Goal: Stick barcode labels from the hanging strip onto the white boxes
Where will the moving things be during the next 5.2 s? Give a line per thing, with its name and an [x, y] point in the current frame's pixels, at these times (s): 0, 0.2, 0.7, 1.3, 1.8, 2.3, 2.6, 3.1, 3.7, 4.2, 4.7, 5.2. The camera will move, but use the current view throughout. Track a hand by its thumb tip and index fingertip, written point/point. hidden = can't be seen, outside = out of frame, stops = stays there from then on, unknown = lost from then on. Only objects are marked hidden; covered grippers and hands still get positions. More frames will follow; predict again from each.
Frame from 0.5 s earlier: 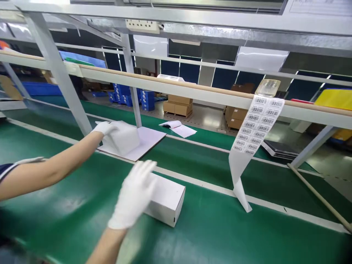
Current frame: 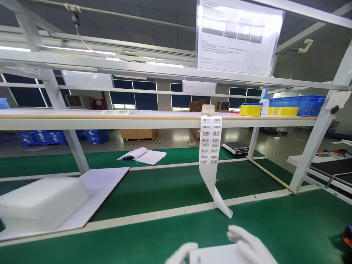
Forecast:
white cardboard box: [217, 257] [248, 253] [248, 253] [248, 253] outside outside outside outside outside outside outside outside
small barcode label: hidden hidden hidden [213, 169] outside outside outside outside outside outside outside outside

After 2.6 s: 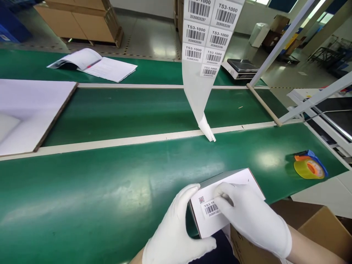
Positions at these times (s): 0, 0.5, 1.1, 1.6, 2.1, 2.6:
left hand: [206, 242]/[197, 188] [205, 241]/[197, 189] [206, 244]/[197, 189] [194, 193]/[199, 190] [194, 191]/[199, 190] [184, 187]/[186, 185]
right hand: [224, 199]/[226, 209] [224, 199]/[226, 211] [222, 198]/[224, 209] [222, 201]/[222, 208] [204, 233]/[214, 191] [224, 236]/[212, 196]

